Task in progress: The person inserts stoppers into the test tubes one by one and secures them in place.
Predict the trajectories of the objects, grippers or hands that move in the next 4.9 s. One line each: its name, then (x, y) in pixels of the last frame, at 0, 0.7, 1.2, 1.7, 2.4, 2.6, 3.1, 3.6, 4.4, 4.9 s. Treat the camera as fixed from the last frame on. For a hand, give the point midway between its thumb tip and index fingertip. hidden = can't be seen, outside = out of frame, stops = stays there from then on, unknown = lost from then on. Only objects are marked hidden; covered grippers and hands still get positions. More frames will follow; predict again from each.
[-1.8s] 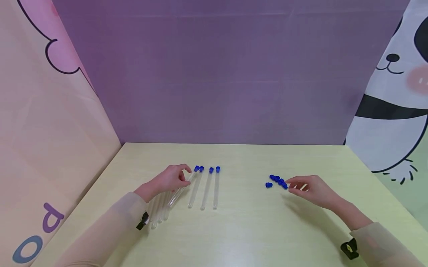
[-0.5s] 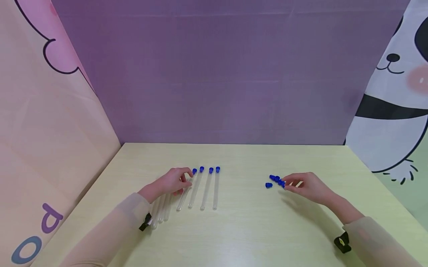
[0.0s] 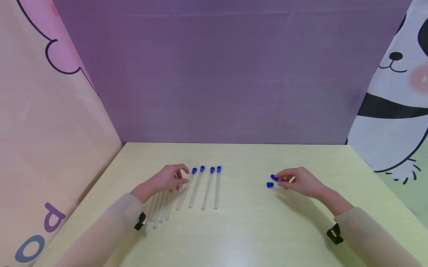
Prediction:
clear test tube: (169, 200) (169, 200) (169, 200) (169, 200) (169, 200) (169, 200) (169, 200) (170, 199) (173, 197) (176, 194)
blue stopper: (270, 185) (270, 185) (270, 185) (270, 185) (269, 185) (268, 184) (270, 186) (275, 187) (282, 189) (284, 186)
left hand: (184, 177) (179, 182) (175, 187) (172, 190) (170, 192) (169, 191) (169, 187) (172, 189) (175, 187) (176, 183)
right hand: (270, 180) (263, 181) (261, 184) (261, 186) (259, 186) (259, 185) (260, 186) (264, 188) (270, 190) (271, 187)

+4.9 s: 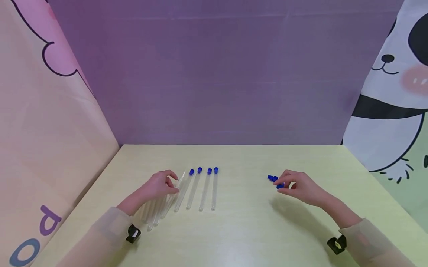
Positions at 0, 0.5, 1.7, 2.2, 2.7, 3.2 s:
clear test tube: (173, 195) (188, 184) (217, 188) (223, 188) stops
blue stopper: (280, 186) (275, 182) (251, 183) stops
left hand: (173, 184) (188, 180) (217, 190) (221, 190) stops
right hand: (268, 188) (265, 184) (245, 184) stops

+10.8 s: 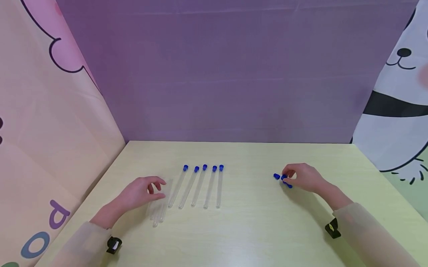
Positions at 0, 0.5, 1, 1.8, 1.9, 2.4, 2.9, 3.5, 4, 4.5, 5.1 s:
clear test tube: (166, 200) (166, 200) (166, 200) (163, 200) (163, 200) (161, 198) (162, 194) (170, 185) (181, 185) (194, 181) (210, 182)
blue stopper: (284, 177) (287, 180) (288, 185) (290, 189) (290, 189) (290, 189) (290, 188) (288, 187) (280, 184) (270, 177) (258, 172)
left hand: (161, 190) (163, 190) (166, 191) (164, 190) (164, 190) (164, 190) (164, 187) (173, 178) (183, 183) (194, 181) (210, 183)
right hand: (275, 178) (279, 181) (280, 186) (282, 189) (282, 189) (282, 189) (282, 189) (280, 187) (273, 185) (262, 179) (251, 174)

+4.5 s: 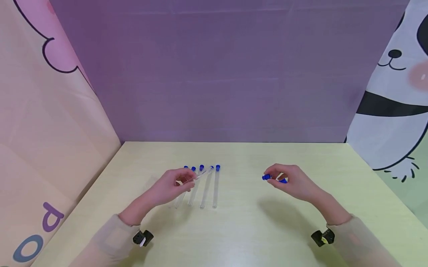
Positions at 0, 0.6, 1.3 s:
clear test tube: (191, 182) (207, 182) (216, 182)
blue stopper: (266, 177) (254, 171) (244, 172)
left hand: (191, 182) (207, 183) (213, 183)
right hand: (259, 179) (248, 173) (238, 174)

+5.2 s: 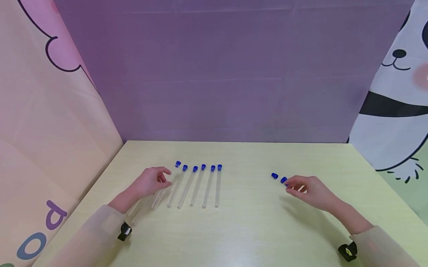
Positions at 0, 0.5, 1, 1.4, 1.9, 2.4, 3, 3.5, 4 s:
left hand: (167, 178) (168, 179) (172, 181) (171, 181) (166, 182) (165, 186) (161, 191) (157, 194) (148, 189)

